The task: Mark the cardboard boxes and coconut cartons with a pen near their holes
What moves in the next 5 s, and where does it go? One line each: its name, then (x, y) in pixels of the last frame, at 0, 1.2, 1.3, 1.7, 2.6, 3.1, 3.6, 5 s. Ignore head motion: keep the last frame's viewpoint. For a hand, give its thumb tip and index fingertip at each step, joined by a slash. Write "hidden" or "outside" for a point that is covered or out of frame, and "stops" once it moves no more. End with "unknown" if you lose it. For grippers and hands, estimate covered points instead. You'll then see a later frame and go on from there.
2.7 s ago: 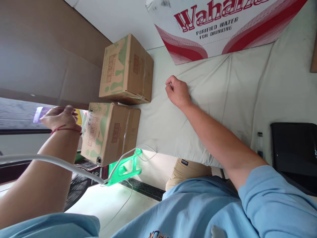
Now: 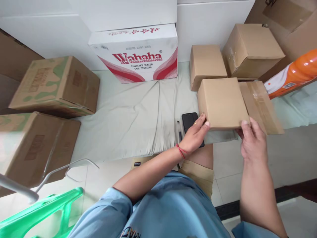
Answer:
plain cardboard box with a corner hole: (223, 104) (158, 133) (159, 134) (145, 134) (157, 148) (163, 154) (169, 141) (143, 122)
left hand: (209, 122)/(209, 114) (152, 176)/(147, 161) (149, 177)/(147, 161) (120, 167)/(123, 155) (136, 186)/(128, 177) (102, 213)/(108, 179) (113, 206)/(107, 159) (103, 141)/(105, 138)

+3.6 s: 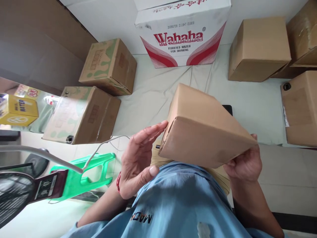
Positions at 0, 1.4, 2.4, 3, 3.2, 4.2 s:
plain cardboard box with a corner hole: (203, 128) (172, 107) (174, 138) (145, 144) (150, 140) (163, 151)
left hand: (158, 172)/(155, 130) (141, 117)/(140, 115) (125, 133)/(131, 118) (98, 137)/(111, 128) (118, 122)/(116, 114) (177, 169)/(194, 157)
right hand: (253, 141)/(215, 136) (206, 104)/(211, 94) (213, 146)/(206, 138) (191, 149)/(190, 135) (185, 149)/(183, 139) (206, 130)/(210, 131)

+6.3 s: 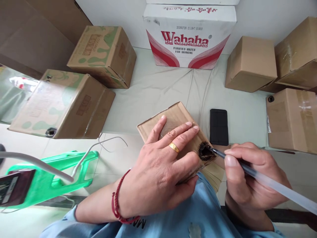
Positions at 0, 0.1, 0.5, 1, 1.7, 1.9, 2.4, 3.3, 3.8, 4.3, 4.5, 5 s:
plain cardboard box with a corner hole: (174, 138) (174, 138) (174, 138) (174, 138) (174, 138) (174, 138) (174, 138) (195, 137) (179, 124) (181, 121) (189, 130) (193, 76)
pen with black grip: (263, 178) (262, 178) (260, 184) (257, 182) (263, 183) (266, 180) (204, 129) hidden hidden hidden hidden (200, 127)
black smartphone: (219, 127) (219, 127) (219, 127) (219, 127) (219, 127) (219, 127) (219, 127) (219, 127) (223, 131) (245, 138) hidden (220, 66)
left hand: (195, 172)/(193, 167) (195, 172)/(192, 166) (196, 173)/(192, 167) (195, 171)/(192, 166) (194, 172)/(193, 167) (194, 171)/(192, 166) (191, 172)/(193, 160) (197, 168)/(210, 164) (179, 156)/(184, 141) (168, 138)/(160, 113) (175, 145)/(175, 121) (187, 89)/(181, 69)
right hand: (220, 156)/(219, 152) (218, 157)/(218, 153) (215, 162)/(213, 159) (217, 162)/(213, 162) (228, 164)/(224, 168) (231, 160)/(228, 165) (205, 131)/(200, 127) (215, 133)/(227, 125) (214, 142)/(230, 135) (232, 149)/(229, 137) (234, 162)/(220, 136) (211, 90)/(212, 81)

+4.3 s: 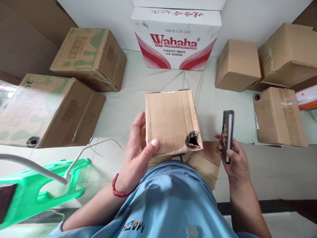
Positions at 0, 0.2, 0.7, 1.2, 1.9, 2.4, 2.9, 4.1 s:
plain cardboard box with a corner hole: (172, 123) (180, 131) (184, 78) (180, 64) (181, 63) (179, 63) (179, 64) (164, 81)
black smartphone: (227, 136) hidden (203, 71) (201, 97) (212, 112) (209, 109) (205, 111) (217, 119)
left hand: (159, 140)/(151, 115) (166, 146)/(167, 123) (178, 91)/(170, 72) (176, 86)/(161, 69) (180, 94)/(186, 87) (180, 93)/(184, 88) (178, 94)/(182, 89) (168, 114)/(135, 85)
right hand: (223, 147)/(221, 135) (224, 160)/(211, 135) (200, 92)/(202, 82) (197, 114)/(207, 102) (194, 127)/(218, 111) (190, 124)/(217, 110) (187, 126)/(213, 110) (211, 127)/(226, 118)

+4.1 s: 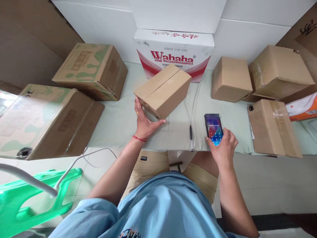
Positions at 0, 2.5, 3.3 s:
plain cardboard box with a corner hole: (163, 91) (59, 50) (59, 50)
left hand: (166, 124)/(135, 95) (147, 137)/(149, 139) (147, 137)/(149, 138)

